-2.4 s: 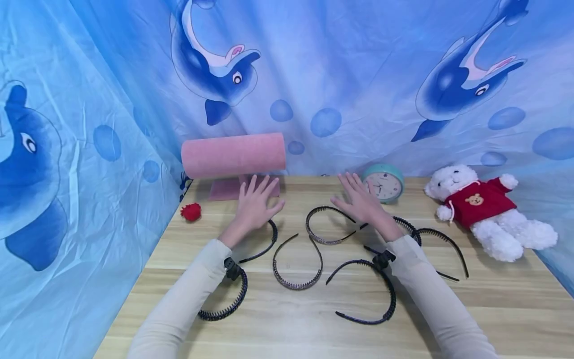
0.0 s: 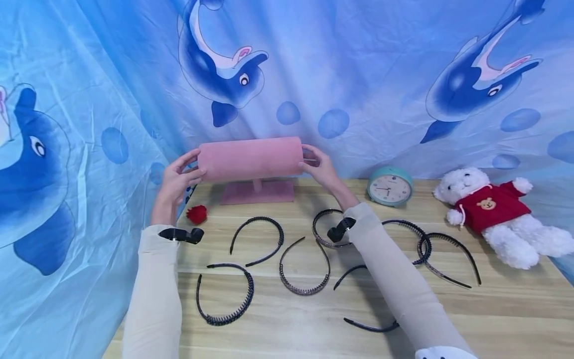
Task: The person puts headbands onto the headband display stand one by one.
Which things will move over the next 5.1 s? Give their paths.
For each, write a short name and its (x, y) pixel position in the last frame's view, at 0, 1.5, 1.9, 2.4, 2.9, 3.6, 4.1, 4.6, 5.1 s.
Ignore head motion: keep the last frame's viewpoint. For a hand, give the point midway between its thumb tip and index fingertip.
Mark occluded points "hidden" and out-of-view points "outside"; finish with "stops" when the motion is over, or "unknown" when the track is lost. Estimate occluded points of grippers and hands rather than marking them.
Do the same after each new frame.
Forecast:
pink velvet headband display stand: (252, 163) (309, 164) (310, 163) (305, 163) stops
left hand: (195, 158) (257, 157) (256, 157) (251, 156) (254, 149) stops
right hand: (295, 154) (357, 155) (356, 156) (351, 154) (352, 155) (343, 210) (333, 243) (327, 247) (328, 247)

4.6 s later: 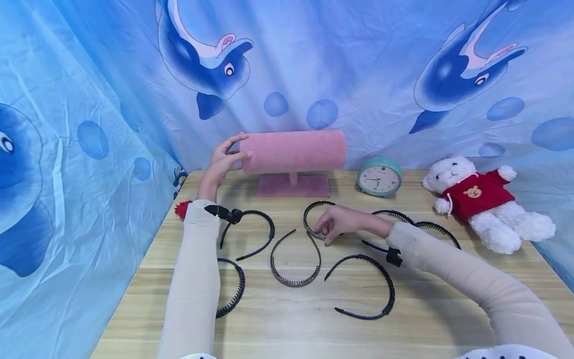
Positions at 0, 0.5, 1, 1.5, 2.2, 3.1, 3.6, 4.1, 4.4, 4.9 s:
brown toothed headband: (307, 224) (305, 224) (310, 214) (326, 200) (353, 177) (369, 148) (364, 138) (352, 139) (349, 138) (344, 139)
right hand: (316, 240) (318, 240) (324, 225) (335, 208) (365, 192) (378, 166) (367, 156) (353, 151) (349, 149) (344, 149)

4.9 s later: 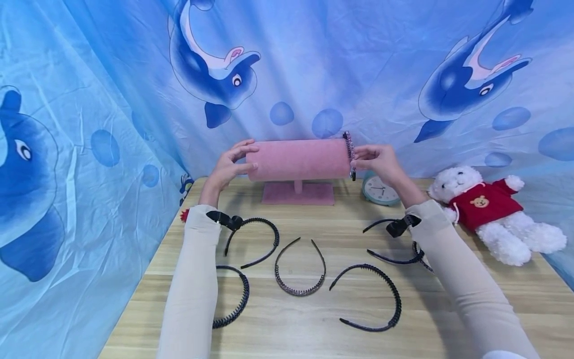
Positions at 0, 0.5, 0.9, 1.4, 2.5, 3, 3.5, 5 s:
brown toothed headband: (349, 147) (347, 149) (348, 150) (347, 152) (339, 153) (328, 155) (317, 155) (299, 156)
right hand: (349, 157) (347, 158) (347, 154) (345, 148) (333, 152) (323, 154) (312, 154) (295, 157)

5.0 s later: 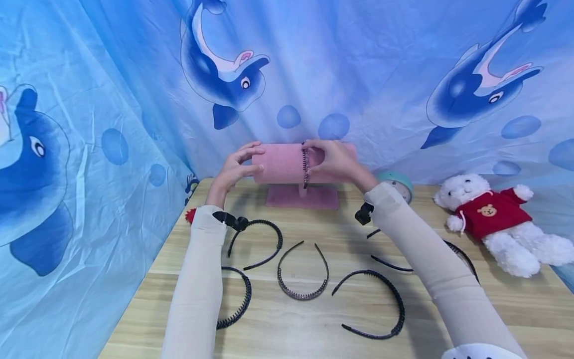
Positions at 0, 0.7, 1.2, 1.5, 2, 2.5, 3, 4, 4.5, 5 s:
brown toothed headband: (306, 159) (293, 159) (285, 159) (279, 160) (272, 160) stops
black toothed headband: (399, 298) (399, 298) (399, 298) (399, 298) (399, 298) (399, 298) (399, 298) (399, 298) (404, 299) (399, 286)
right hand: (301, 160) (289, 158) (279, 157) (272, 157) (266, 156) (269, 157) (292, 187) (373, 273) (367, 274) (361, 264)

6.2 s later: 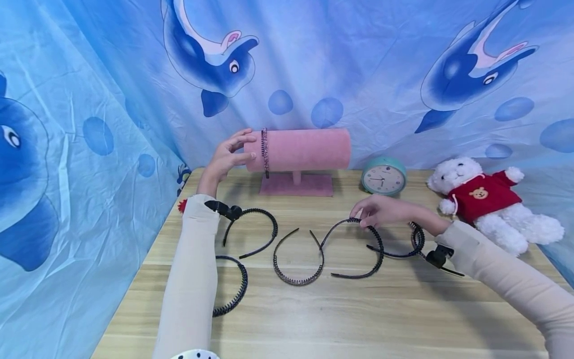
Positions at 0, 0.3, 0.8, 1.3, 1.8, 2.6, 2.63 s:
black toothed headband: (378, 236) (379, 226) (378, 209) (378, 202) (382, 180) (373, 150) (372, 150)
right hand: (353, 223) (362, 216) (366, 203) (366, 194) (375, 174) (367, 140) (367, 140)

